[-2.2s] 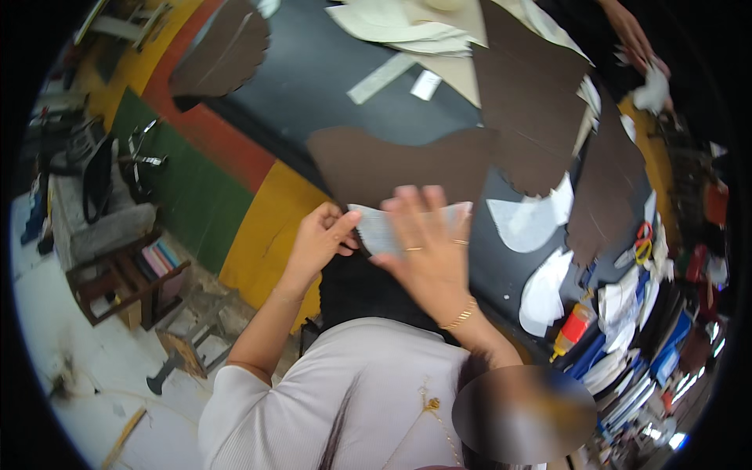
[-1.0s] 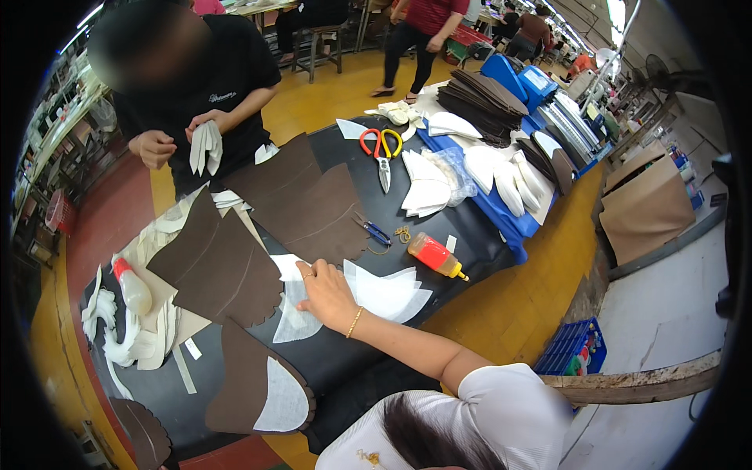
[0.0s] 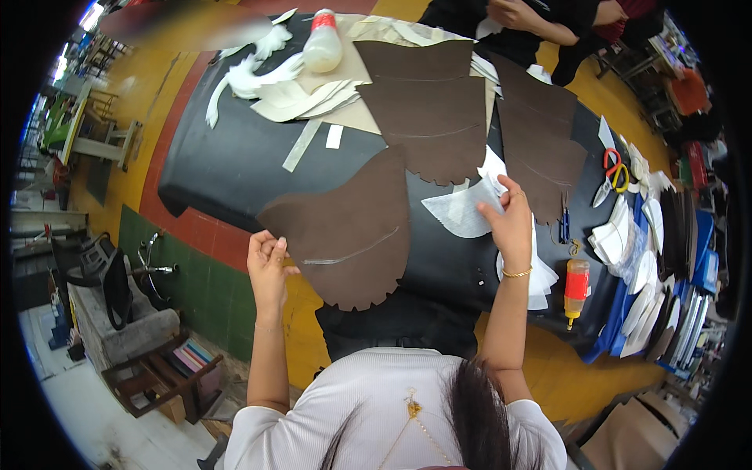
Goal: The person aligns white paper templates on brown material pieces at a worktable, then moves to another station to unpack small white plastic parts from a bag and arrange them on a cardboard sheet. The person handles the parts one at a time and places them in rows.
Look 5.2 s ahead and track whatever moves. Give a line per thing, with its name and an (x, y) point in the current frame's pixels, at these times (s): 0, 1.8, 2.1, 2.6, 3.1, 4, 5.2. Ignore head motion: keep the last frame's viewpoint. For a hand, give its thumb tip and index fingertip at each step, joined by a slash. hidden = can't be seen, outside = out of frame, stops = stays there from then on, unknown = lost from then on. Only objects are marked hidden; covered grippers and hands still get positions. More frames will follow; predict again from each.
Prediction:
brown scalloped material piece: (350, 235) (353, 225) (353, 225) (353, 225) (352, 219) (431, 242) (459, 240)
brown scalloped material piece: (432, 129) (432, 129) (432, 129) (432, 129) (432, 129) (432, 129) (458, 89)
white crescent paper template: (466, 206) (361, 260) (359, 259) (359, 258) (364, 245) (433, 291) (448, 283)
white crescent paper template: (525, 264) (525, 264) (525, 264) (525, 264) (525, 264) (525, 264) (538, 256)
left hand: (283, 237)/(276, 234) (326, 265)/(329, 271) (325, 262)/(328, 270) (324, 261)/(325, 272) (322, 259)/(325, 264) (377, 261)/(366, 243) (418, 97)/(417, 81)
right hand: (481, 210)/(502, 180) (411, 239)/(420, 244) (407, 238)/(416, 245) (407, 238)/(420, 243) (332, 303)/(324, 251) (498, 269)/(513, 243) (567, 259)/(573, 260)

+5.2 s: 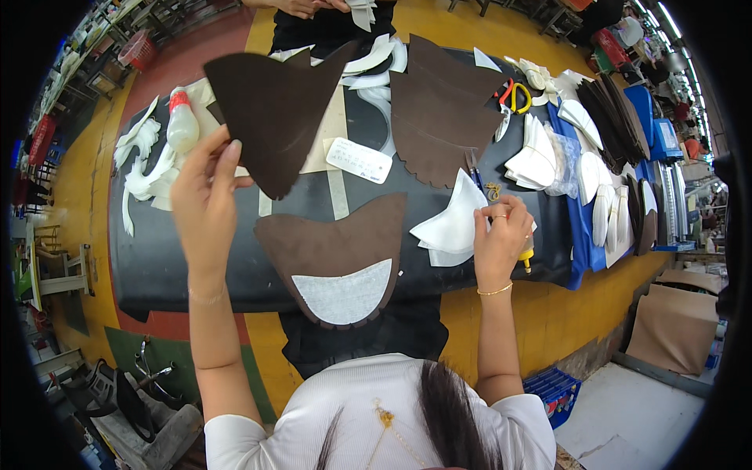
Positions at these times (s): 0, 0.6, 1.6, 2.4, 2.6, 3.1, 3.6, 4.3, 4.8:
brown scalloped material piece: (276, 115) (342, 264) (335, 256) stops
brown scalloped material piece: (264, 102) (264, 102) (264, 102) (264, 102) (264, 102) (264, 102) (264, 102) (168, 257) (173, 252)
white crescent paper template: (456, 220) (460, 223) (365, 320) (352, 301) (351, 301) stops
left hand: (235, 149)/(234, 132) (282, 269)/(284, 261) (312, 311)/(327, 303) (316, 295)/(315, 311) (314, 295)/(312, 312) (315, 296)/(311, 314) (314, 295)/(306, 323) (144, 260)/(139, 267) (134, 263)/(134, 263)
right hand: (488, 209)/(496, 207) (488, 212)/(492, 208) (400, 318)/(406, 303) (390, 289)/(400, 298) (389, 289)/(400, 299) (388, 285)/(399, 297) (394, 284)/(401, 267) (488, 217)/(502, 191) (505, 219)/(514, 210)

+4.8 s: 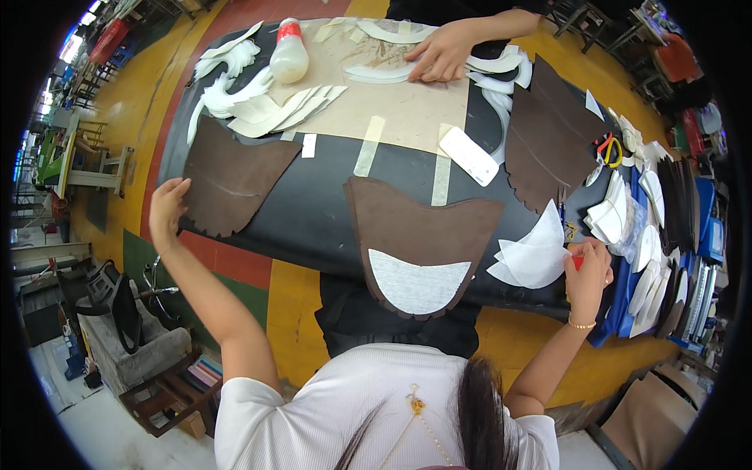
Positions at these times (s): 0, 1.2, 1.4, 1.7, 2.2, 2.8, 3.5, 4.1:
brown scalloped material piece: (233, 180) (416, 253) (419, 255) (417, 253) (418, 249) (422, 242) stops
white crescent paper template: (535, 258) (574, 270) (578, 271) (565, 284) (474, 324) (424, 292) stops
left hand: (186, 179)/(185, 179) (375, 273)/(362, 266) (377, 272)/(361, 269) (377, 274)/(359, 271) (373, 275)/(357, 280) (380, 275)/(381, 281) (374, 265)/(367, 275) (380, 266)/(372, 276)
right hand: (570, 259)/(581, 254) (594, 279)/(598, 274) (597, 284)/(599, 280) (585, 297)/(586, 292) (500, 340)/(502, 330) (462, 293)/(469, 274) (452, 289)/(480, 259) (457, 286)/(483, 257)

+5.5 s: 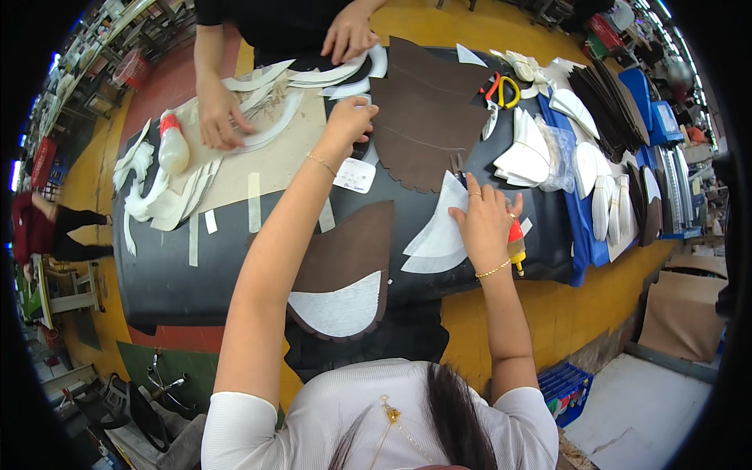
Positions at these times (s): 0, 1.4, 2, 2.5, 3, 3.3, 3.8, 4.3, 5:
brown scalloped material piece: (425, 135) (339, 279) (342, 265) stops
white crescent paper template: (442, 226) (458, 234) (346, 312) (346, 312) (345, 311) (342, 312) (344, 312) (345, 311) (336, 311)
white crescent paper template: (430, 263) (430, 263) (430, 263) (430, 263) (430, 263) (430, 263) (430, 263) (430, 263) (442, 229)
left hand: (375, 109)/(367, 105) (279, 283)/(279, 281) (307, 314)/(309, 317) (306, 306)/(305, 315) (304, 302)/(302, 314) (302, 302)/(300, 315) (303, 301)/(301, 314) (304, 299)/(293, 320) (380, 105)/(378, 106)
right hand: (454, 212)/(472, 179) (499, 229)/(501, 224) (387, 305)/(393, 305) (381, 297)/(393, 306) (377, 298)/(392, 308) (375, 299)/(394, 309) (376, 298)/(397, 308) (375, 297)/(402, 308) (417, 261)/(428, 245)

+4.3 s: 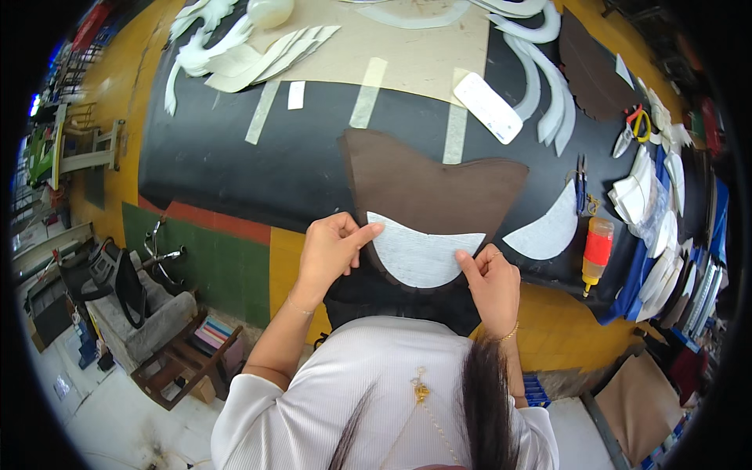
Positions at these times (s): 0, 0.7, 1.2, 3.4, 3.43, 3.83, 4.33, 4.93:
brown scalloped material piece: (593, 70) (593, 70) (601, 81) (431, 206) stops
white crescent paper template: (548, 230) (575, 228) (570, 223) (429, 267) (429, 267) (427, 258) (428, 257) (418, 254)
left hand: (380, 225)/(357, 244) (548, 65)/(539, 62) (586, 53)/(579, 48) (379, 246)/(374, 260) (380, 245)/(373, 260) (380, 233)/(373, 250) (379, 232)/(368, 250) (373, 231)/(350, 256)
right hand: (459, 253)/(477, 275) (518, 237)/(535, 226) (520, 239)/(544, 214) (470, 262)/(470, 270) (470, 261)/(471, 270) (468, 253)/(471, 266) (463, 253)/(472, 269) (402, 300)/(404, 241)

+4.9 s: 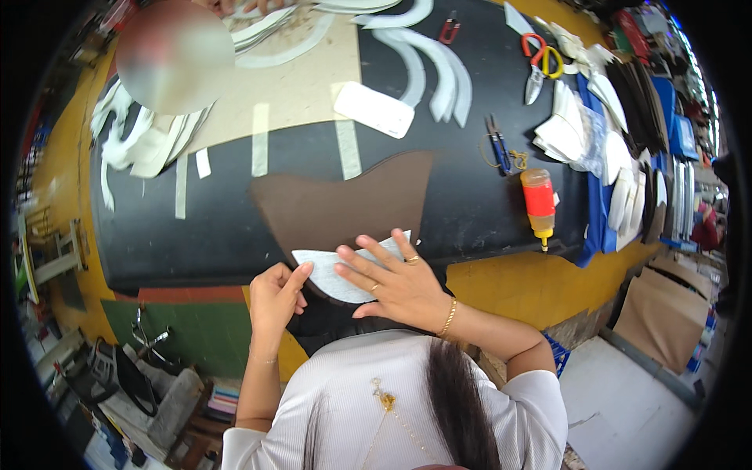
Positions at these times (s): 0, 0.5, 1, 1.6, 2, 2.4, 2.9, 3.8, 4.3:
brown scalloped material piece: (347, 220) (360, 216) (361, 215) (355, 233) (374, 297) (353, 247) (254, 240) (310, 230) (530, 245)
white crescent paper template: (347, 273) (356, 275) (366, 279) (368, 286) hidden hidden hidden (470, 282) (556, 307)
yellow rubber band: hidden hidden (476, 148) (504, 146) (521, 170) (530, 154) (390, 250) (316, 235) (485, 270)
left hand: (309, 263)/(298, 291) (348, 194)/(332, 165) (343, 220)/(327, 186) (360, 239)/(360, 203) (351, 313)/(353, 287) (351, 257)/(380, 211) (344, 237)/(367, 191) (257, 246)/(215, 182) (481, 257)/(485, 194)
right hand: (357, 317)/(338, 263) (484, 155)/(496, 152) (469, 153)/(481, 154) (500, 146)/(503, 137) (507, 162)/(520, 163) (511, 156)/(523, 142) (403, 265)/(361, 178) (479, 261)/(473, 144) (513, 305)/(517, 227)

